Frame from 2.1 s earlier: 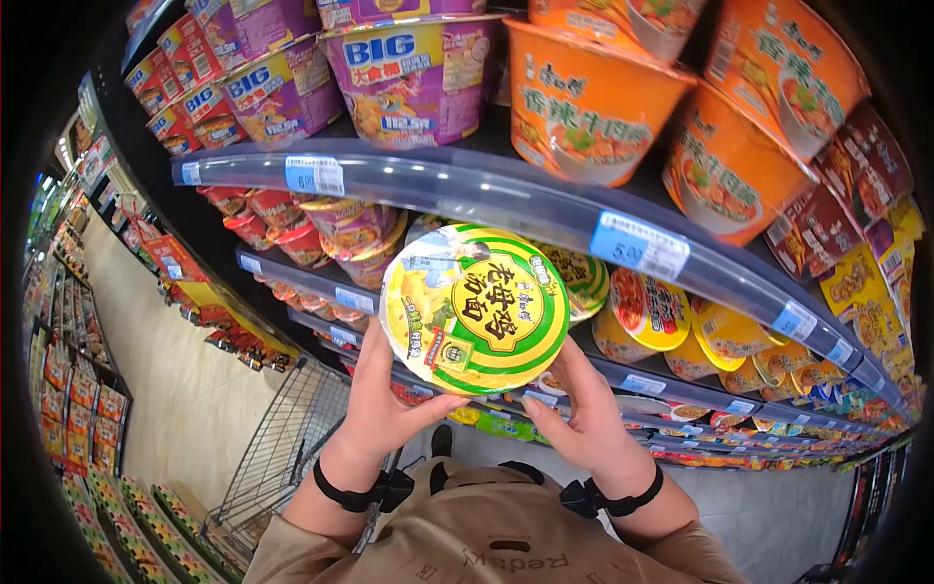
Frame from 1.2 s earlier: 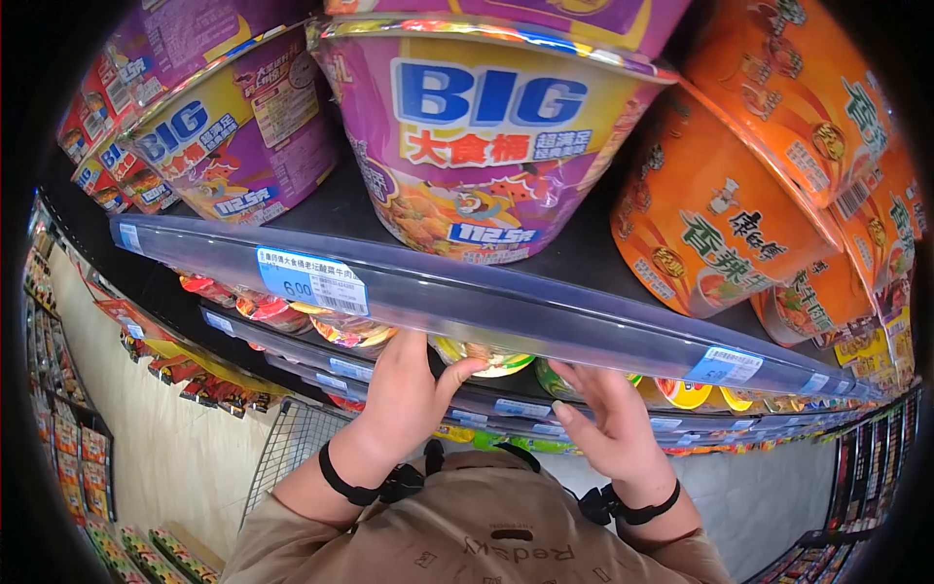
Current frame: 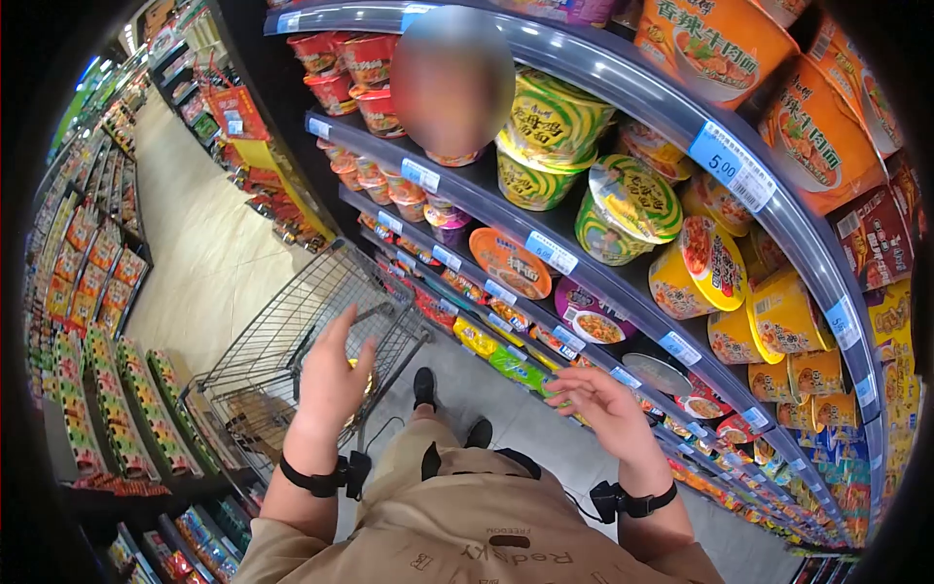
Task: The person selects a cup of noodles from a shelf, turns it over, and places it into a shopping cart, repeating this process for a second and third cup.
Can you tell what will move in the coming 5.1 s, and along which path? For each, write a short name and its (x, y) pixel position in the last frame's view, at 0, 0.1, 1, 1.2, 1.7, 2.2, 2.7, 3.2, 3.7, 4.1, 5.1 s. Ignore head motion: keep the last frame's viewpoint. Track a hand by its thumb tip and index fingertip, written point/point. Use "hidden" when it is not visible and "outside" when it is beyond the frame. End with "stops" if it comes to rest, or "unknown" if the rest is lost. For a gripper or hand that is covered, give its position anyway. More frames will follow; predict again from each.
yellow tomato noodle cup: hidden (357, 379) (357, 379) (357, 379) (357, 379) (357, 379) (352, 379) (293, 386) (253, 428) (256, 443) (539, 380)
left hand: (370, 342)/(354, 306) (349, 348)/(335, 318) (200, 463)/(203, 464) (196, 471)/(200, 472) (234, 435)/(240, 439) (314, 390)/(317, 391) (334, 388)/(338, 388) (276, 411)/(282, 398) (250, 458)/(232, 414) (243, 458)/(251, 415) (488, 450)/(502, 347)
right hand: (575, 397)/(560, 374) (560, 405)/(546, 384) (292, 416)/(285, 408) (272, 412)/(267, 408) (296, 378)/(295, 380) (347, 362)/(363, 359) (358, 373)/(370, 365) (295, 369)/(302, 370) (258, 405)/(264, 413) (270, 458)/(277, 439) (534, 455)/(572, 392)

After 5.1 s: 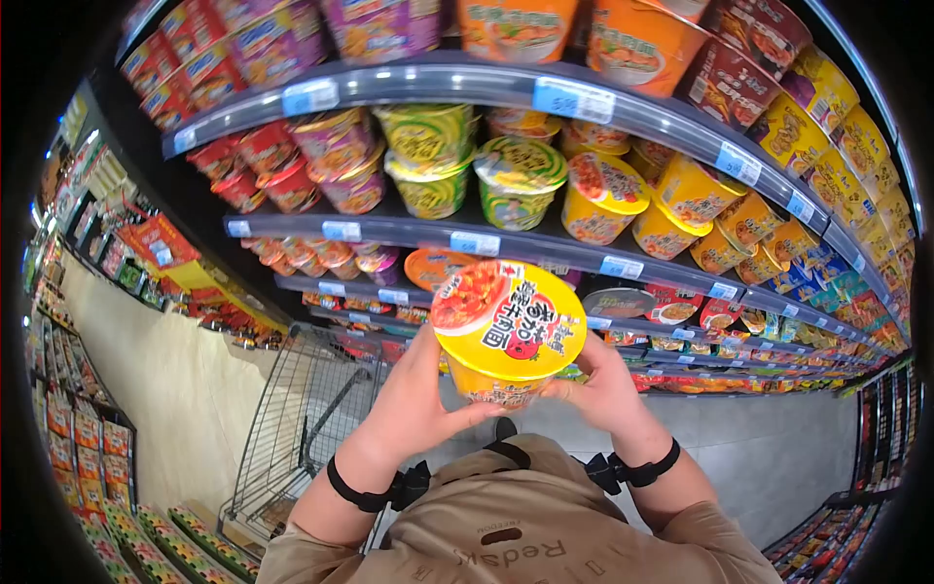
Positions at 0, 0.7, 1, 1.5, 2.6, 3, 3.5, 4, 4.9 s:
yellow tomato noodle cup: (506, 333) (623, 177) (629, 183) (627, 186) (614, 167) stops
left hand: (496, 410)/(464, 319) (613, 217)/(579, 154) (615, 204)/(587, 157) (602, 196)/(585, 160) (419, 278)/(424, 259) (302, 433)/(300, 417) (253, 575)/(246, 568) (268, 561)/(265, 555) (354, 490)/(352, 493)
right hand: (536, 396)/(540, 333) (661, 243)/(666, 184) (668, 241)/(672, 186) (662, 241)/(664, 186) (634, 307)/(616, 287) (492, 365)/(470, 357) (318, 486)/(308, 484) (302, 497)/(302, 496) (359, 474)/(368, 474)

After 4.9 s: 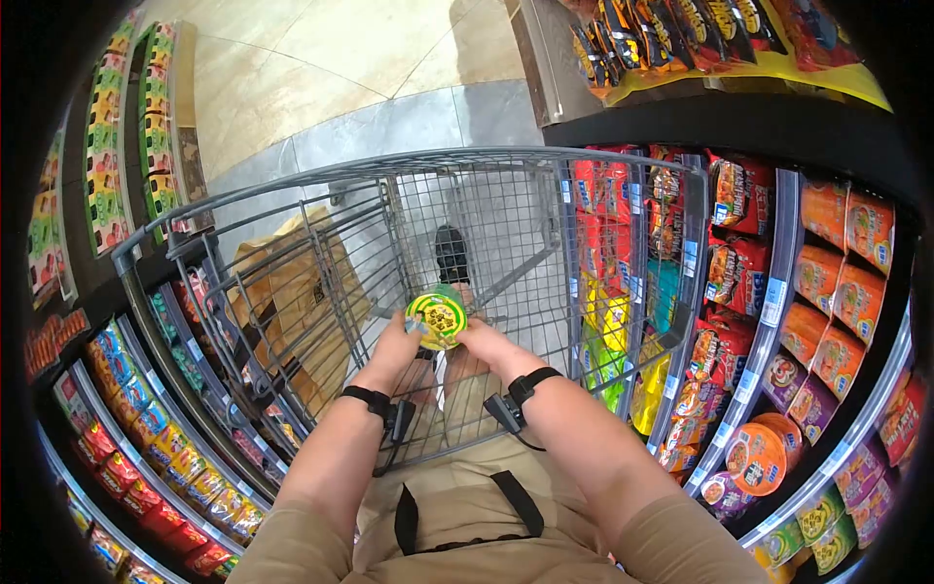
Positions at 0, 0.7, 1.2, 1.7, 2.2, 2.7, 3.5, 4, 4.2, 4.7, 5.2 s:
green and yellow noodle cup: (435, 320) (443, 358) outside outside outside outside (786, 574) (787, 568) (794, 565) stops
left hand: (416, 331)/(399, 309) (385, 388)/(397, 321) outside outside outside outside (774, 576)/(807, 553) (782, 568)/(809, 556) (778, 570)/(807, 562) outside outside
right hand: (452, 333)/(451, 328) (476, 347)/(484, 370) outside outside outside outside outside outside outside outside outside

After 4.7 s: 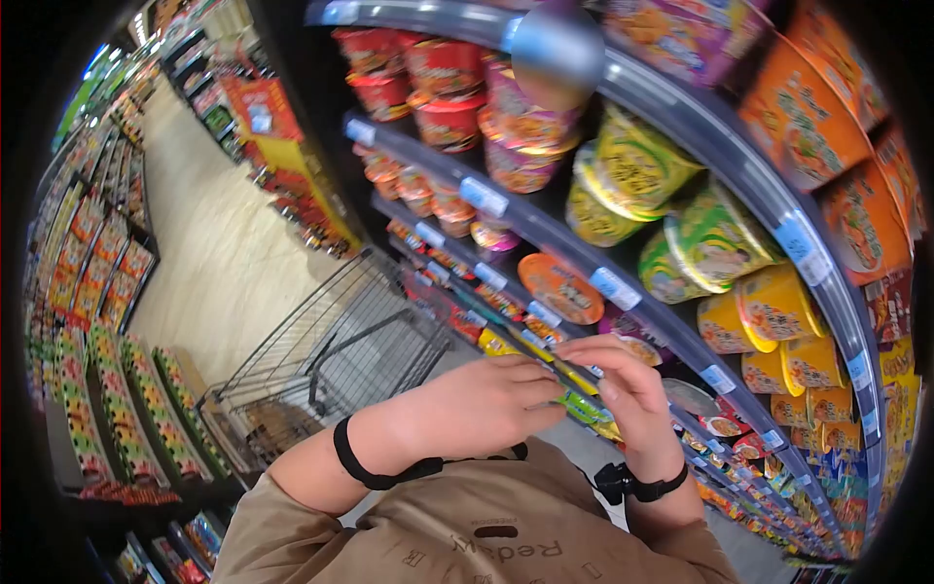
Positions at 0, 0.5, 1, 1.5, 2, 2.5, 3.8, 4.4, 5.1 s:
left hand: (527, 431)/(558, 412) (327, 515)/(343, 505) (311, 538)/(319, 534) (328, 578)/outside outside outside (683, 538)/(693, 528) (664, 547)/(677, 540) (659, 553)/(671, 545)
right hand: (604, 383)/(581, 355) (337, 486)/(316, 467) (302, 540)/(269, 506) outside/(342, 565) outside/(441, 572) (579, 563)/(580, 548) (706, 511)/(715, 507) (698, 525)/(707, 518) (697, 533)/(700, 527)

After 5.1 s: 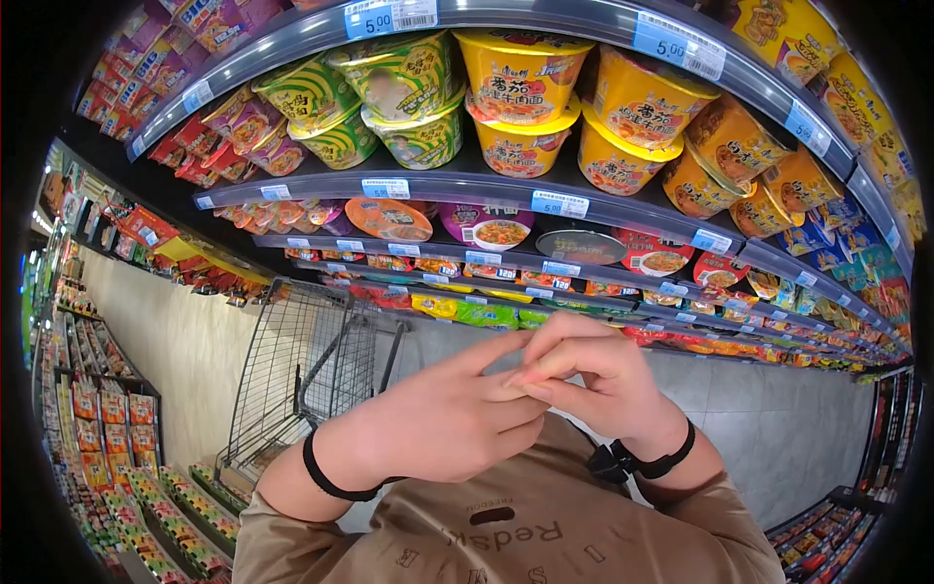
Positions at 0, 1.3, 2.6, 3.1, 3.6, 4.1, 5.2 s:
green and yellow noodle cup: (308, 93) (308, 93) (308, 93) (308, 93) (296, 117) (282, 127) (363, 343)
left hand: (506, 436)/(524, 421) (524, 402)/(547, 378) (398, 320)/(418, 299) (247, 156)/(252, 134) (278, 150)/(270, 106) (261, 179)/(241, 138) (349, 407)/(316, 358)
right hand: (528, 391)/(517, 380) (537, 344)/(538, 332) (389, 253)/(372, 245) (312, 149)/(301, 119) (308, 157)/(297, 130) (315, 192)/(295, 158) (456, 396)/(417, 314)

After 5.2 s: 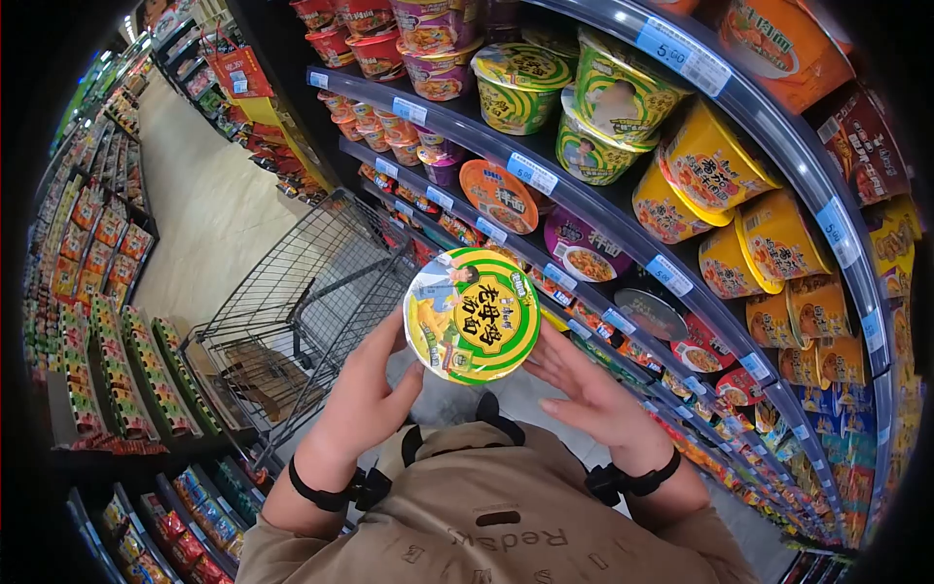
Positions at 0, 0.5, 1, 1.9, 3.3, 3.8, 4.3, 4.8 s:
green and yellow noodle cup: (471, 315) (271, 368) (181, 403) (304, 357) (332, 358) (332, 358) (332, 358) hidden
left hand: (417, 369)/(407, 304) (256, 418)/(239, 368) (183, 440)/(170, 413) (301, 376)/(303, 378) (258, 355)/(266, 351) (245, 384)/(250, 378) (268, 385)/(275, 379) (329, 345)/(337, 338)
right hand: (540, 407)/(537, 315) (329, 423)/(319, 354) (195, 411)/(197, 383) (297, 336)/(304, 339) (312, 329)/(319, 330) (360, 320)/(363, 319) (446, 375)/(444, 371) (545, 385)/(537, 372)

